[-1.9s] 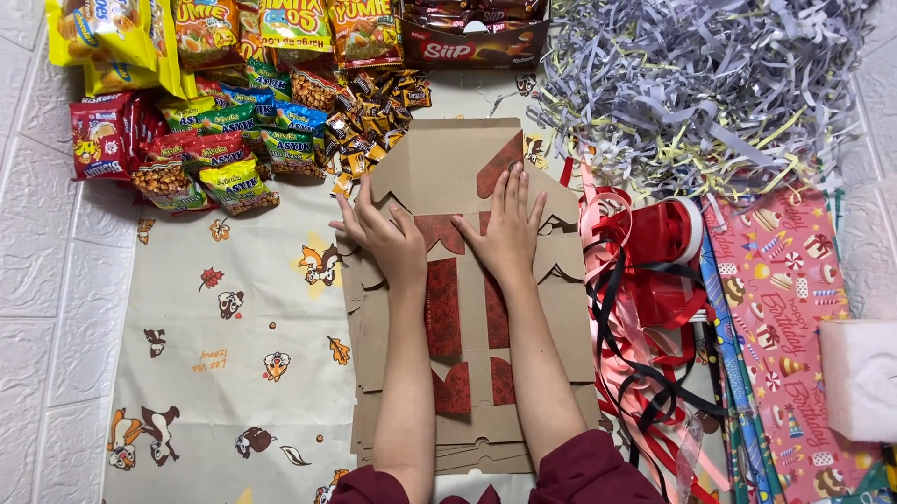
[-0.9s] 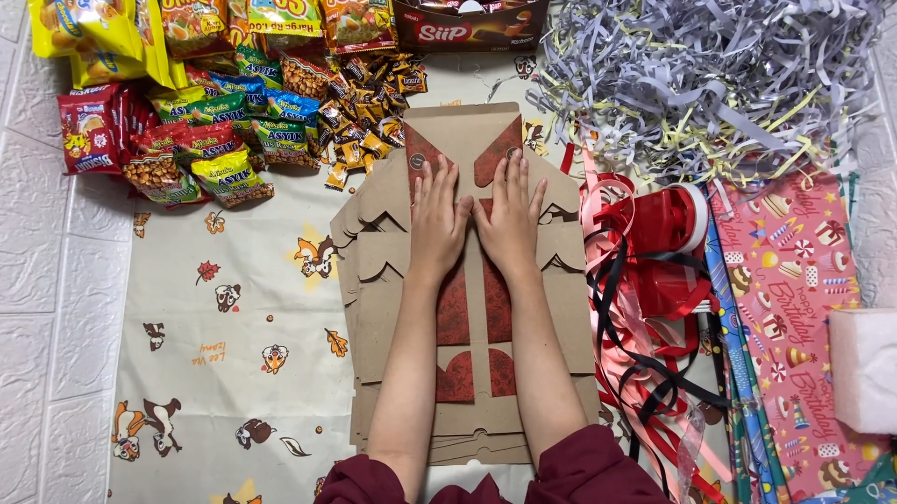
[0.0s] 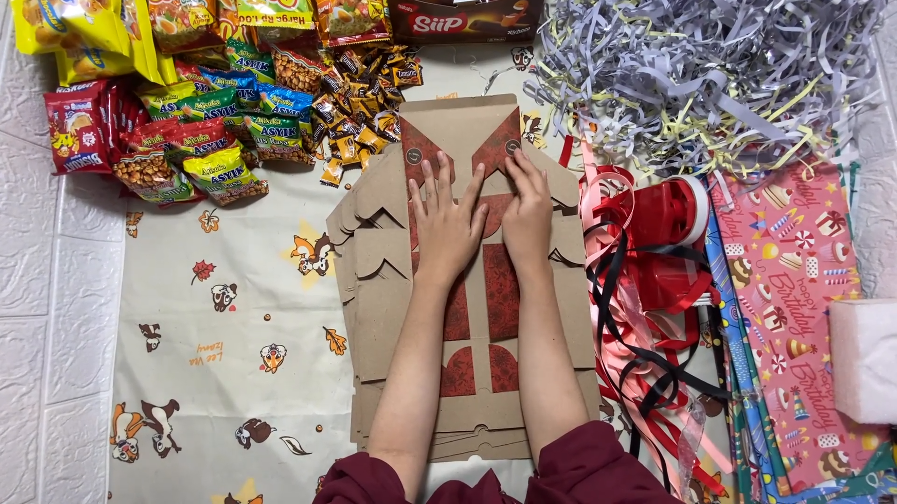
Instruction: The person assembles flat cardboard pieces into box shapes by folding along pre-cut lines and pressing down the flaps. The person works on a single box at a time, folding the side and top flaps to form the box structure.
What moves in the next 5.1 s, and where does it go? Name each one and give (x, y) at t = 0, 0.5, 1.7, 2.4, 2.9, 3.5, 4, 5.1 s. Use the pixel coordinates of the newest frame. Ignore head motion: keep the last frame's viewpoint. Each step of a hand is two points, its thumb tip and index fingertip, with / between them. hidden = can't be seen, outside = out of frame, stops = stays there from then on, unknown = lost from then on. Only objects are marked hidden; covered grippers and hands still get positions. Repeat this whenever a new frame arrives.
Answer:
left hand: (488, 204)/(483, 166) (488, 206)/(483, 166) (489, 206)/(481, 169) (490, 204)/(481, 168) (489, 202)/(481, 164) (473, 201)/(459, 163) (480, 209)/(465, 179) (477, 210)/(465, 185)
right hand: (522, 197)/(504, 160) (533, 196)/(515, 166) (525, 196)/(511, 146) (526, 174)/(513, 126) (532, 169)/(518, 115) (424, 182)/(416, 161) (402, 175)/(420, 167) (428, 175)/(405, 148)

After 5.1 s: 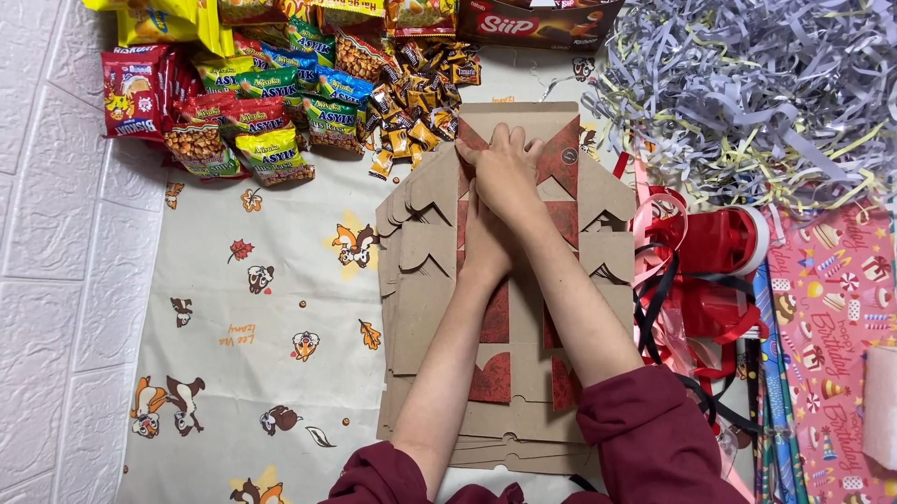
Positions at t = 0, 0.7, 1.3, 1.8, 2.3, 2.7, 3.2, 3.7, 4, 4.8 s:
cardboard box blank with red patterned flaps: (523, 270) (524, 269) (521, 270) (518, 269) (518, 267) (517, 273) (521, 299) stops
left hand: (527, 218)/(516, 192) (535, 218)/(528, 187) (537, 213)/(532, 179) (541, 210)/(540, 171) (542, 210)/(539, 171) (541, 211)/(540, 173) (540, 242)/(537, 203) (537, 246)/(527, 206) (537, 248)/(515, 194) (531, 235)/(508, 181)
right hand: (479, 178)/(459, 148) (481, 167)/(457, 137) (547, 172)/(530, 128) (573, 198)/(570, 145) (564, 182)/(572, 138) (559, 176)/(575, 138) (570, 169)/(580, 136) (550, 176)/(541, 131) (553, 177)/(542, 131) (544, 169)/(535, 134)

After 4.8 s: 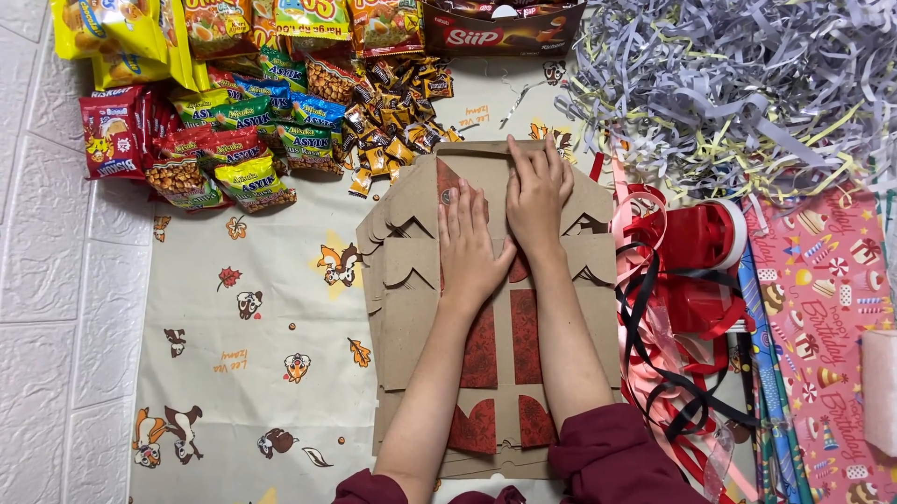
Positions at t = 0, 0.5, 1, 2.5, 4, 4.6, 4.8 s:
left hand: (509, 242)/(482, 191) (508, 240)/(480, 191) (505, 233)/(482, 190) (490, 194)/(480, 158) (475, 204)/(460, 161) stops
right hand: (517, 176)/(505, 143) (516, 181)/(491, 154) (507, 186)/(485, 165) (514, 187)/(491, 160) (535, 190)/(515, 150) (541, 185)/(523, 146) (548, 184)/(532, 145)

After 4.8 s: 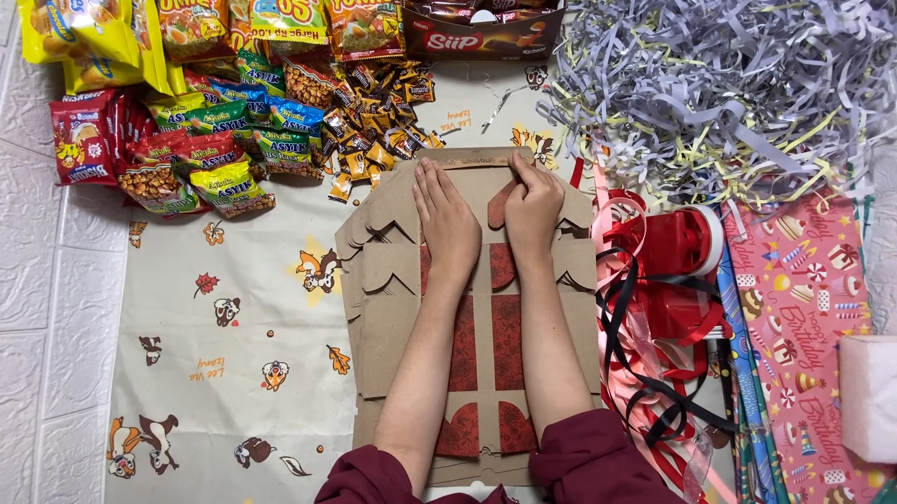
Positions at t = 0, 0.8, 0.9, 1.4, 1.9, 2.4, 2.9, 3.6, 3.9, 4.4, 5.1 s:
left hand: (451, 207)/(435, 167) (455, 201)/(476, 166) (458, 198)/(477, 167) (465, 196)/(478, 169) (463, 195)/(477, 167) (453, 200)/(465, 161) stops
right hand: (529, 191)/(512, 151) (516, 188)/(487, 168) (512, 190)/(483, 170) (508, 190)/(477, 164) (511, 188)/(483, 168) (523, 194)/(497, 164) stops

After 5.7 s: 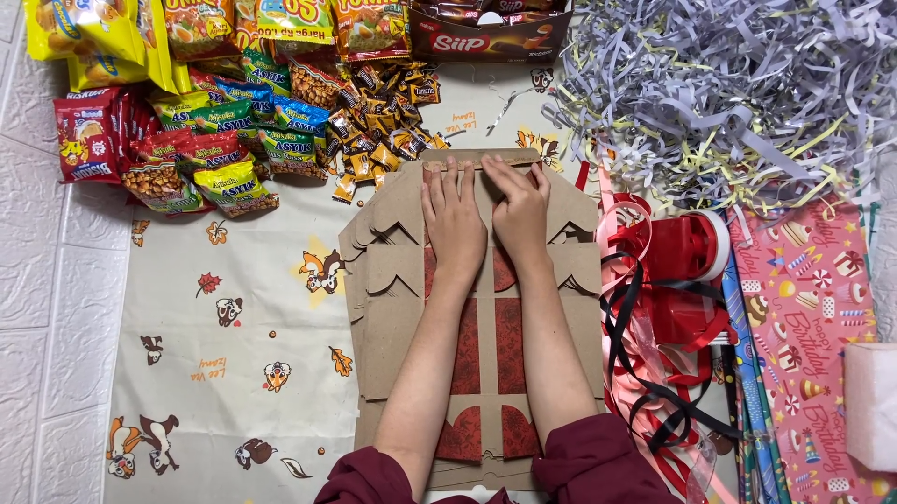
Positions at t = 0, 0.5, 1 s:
right hand: (512, 199)/(478, 164) (510, 207)/(486, 164) (518, 208)/(498, 165)

